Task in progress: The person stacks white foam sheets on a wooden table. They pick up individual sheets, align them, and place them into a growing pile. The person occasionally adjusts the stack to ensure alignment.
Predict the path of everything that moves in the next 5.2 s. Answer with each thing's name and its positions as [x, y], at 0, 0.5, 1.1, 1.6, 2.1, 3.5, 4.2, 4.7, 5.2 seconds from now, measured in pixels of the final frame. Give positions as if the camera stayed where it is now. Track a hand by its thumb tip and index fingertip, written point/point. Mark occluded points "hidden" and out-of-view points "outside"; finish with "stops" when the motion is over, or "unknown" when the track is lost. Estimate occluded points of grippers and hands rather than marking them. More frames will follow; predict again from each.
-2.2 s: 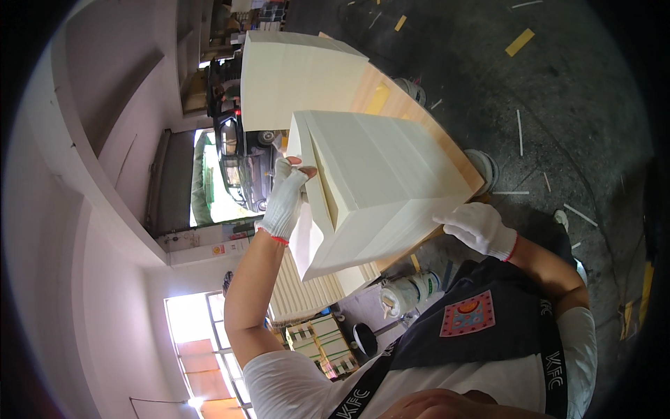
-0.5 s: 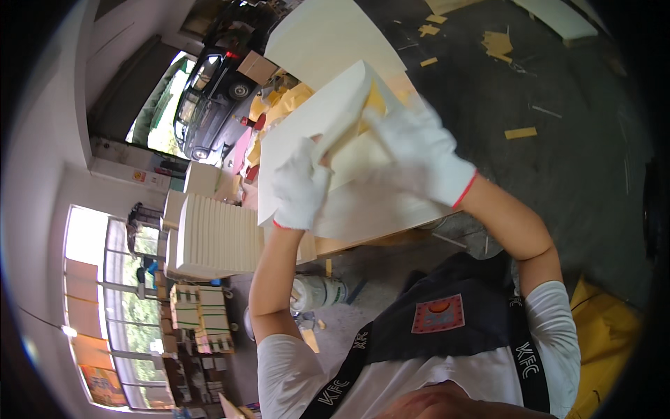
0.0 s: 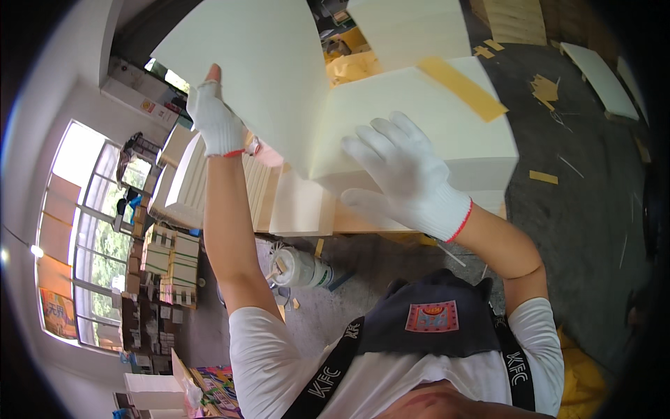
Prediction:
bundle of white sheets: [256, 68] [220, 143] [226, 165] [285, 188] [286, 193] [353, 212] stops
yellow paper strip: [462, 88] [462, 88] [462, 88] [462, 88] [462, 88] [462, 88] [467, 37] [536, 123] hidden
left hand: [211, 74]/[216, 64] [206, 134]/[215, 119] [228, 172]/[214, 159] [286, 217]/[278, 201] [279, 236]/[279, 224] [267, 180]/[269, 168] [444, 59]/[435, 43] [455, 154]/[457, 118] [461, 163]/[464, 119]
right hand: [353, 196]/[358, 149] [330, 190]/[332, 144] [271, 180]/[273, 156] [310, 201]/[335, 184] [326, 235]/[317, 215] [323, 244]/[315, 226] [457, 263]/[457, 245] [474, 249]/[472, 235] [469, 250]/[466, 236]

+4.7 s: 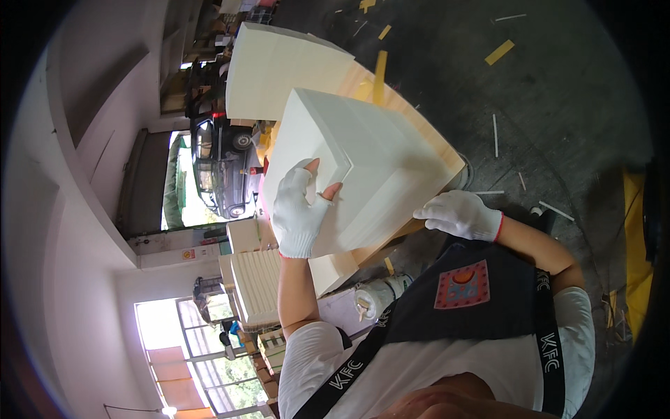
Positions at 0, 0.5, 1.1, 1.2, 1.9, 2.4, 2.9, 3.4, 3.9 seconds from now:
bundle of white sheets: [298, 162] [298, 162] [296, 167] [295, 167] [296, 167] [293, 161] [300, 176] [251, 192] [240, 226]
left hand: [335, 188]/[313, 164] [342, 192]/[314, 162] [350, 186]/[338, 163] [351, 185]/[339, 162] [350, 181]/[336, 163] [309, 169]/[301, 149] [324, 193]/[272, 164] [221, 215]/[221, 214] [219, 268]/[217, 256]
right hand: [430, 226]/[419, 216] [427, 230]/[417, 220] [430, 234]/[420, 223] [430, 233]/[421, 223] [431, 233]/[422, 222] [425, 223]/[415, 209] [350, 190]/[330, 158] [357, 192]/[327, 159] [307, 262]/[285, 234]

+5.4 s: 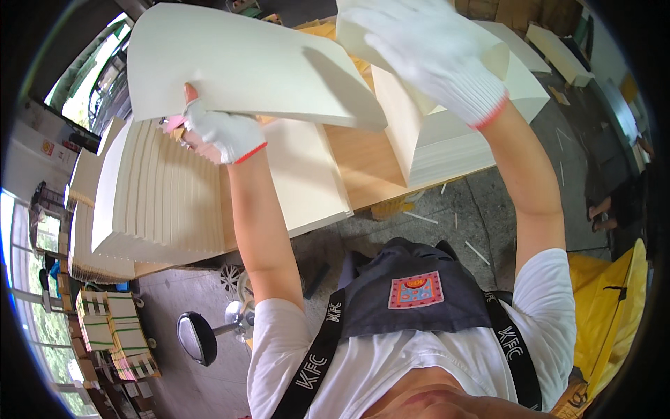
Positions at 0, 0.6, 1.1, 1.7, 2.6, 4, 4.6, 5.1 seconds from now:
bundle of white sheets: [251, 65] [273, 39] [193, 128] [271, 150] [291, 170] [292, 172] [292, 170] [301, 185]
single white sheet: [429, 52] [467, 60] [442, 69] hidden hidden hidden hidden hidden
left hand: [187, 83]/[197, 62] [204, 47]/[215, 34] [181, 140]/[190, 109] [242, 190]/[227, 180] [268, 240]/[261, 228] [264, 222]/[254, 212] [267, 240]/[259, 225] [264, 177]/[261, 153]
right hand: [382, 36]/[370, 20] [393, 78]/[393, 60] [300, 134]/[279, 101] [307, 149]/[313, 132] [350, 213]/[330, 194] [337, 191]/[339, 164] [346, 215]/[330, 195] [342, 225]/[331, 199]

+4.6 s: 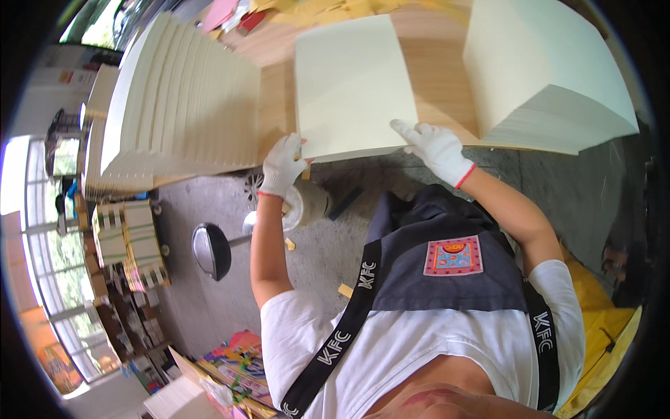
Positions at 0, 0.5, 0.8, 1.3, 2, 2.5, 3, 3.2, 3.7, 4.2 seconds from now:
bundle of white sheets: [353, 86] [360, 105] stops
bundle of white sheets: [565, 47] [565, 47] [565, 47] [565, 47] [565, 39] [564, 37] [562, 36] [567, 39] [560, 35] outside
left hand: [310, 160]/[303, 142] [324, 88]/[324, 58] [580, 92]/[594, 66] [610, 110]/[614, 90] [612, 98]/[609, 83] stops
right hand: [408, 150]/[396, 123] [403, 161]/[398, 129] [480, 164]/[477, 141] [551, 174]/[548, 156] [552, 177]/[547, 160] [550, 178]/[544, 161] [550, 179]/[545, 162] [590, 174]/[593, 154] [601, 124]/[618, 101] [607, 126]/[624, 104]

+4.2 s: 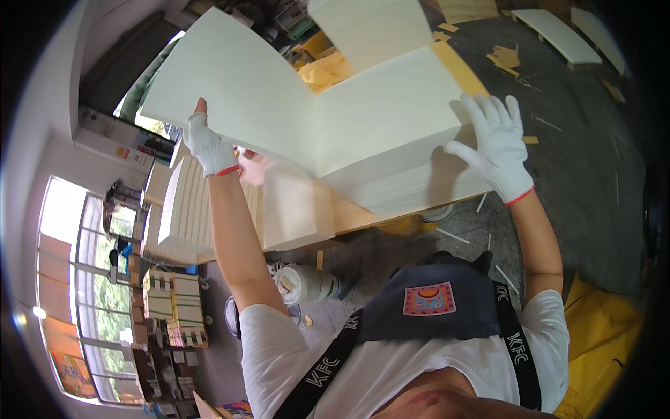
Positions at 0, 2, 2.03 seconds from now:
bundle of white sheets: [236, 89] [294, 195] [295, 195]
left hand: [201, 103]/[201, 95] [275, 247]/[272, 236] [276, 247]/[272, 236]
right hand: [448, 146]/[459, 101] [324, 233]/[312, 215] [326, 232]/[313, 216]

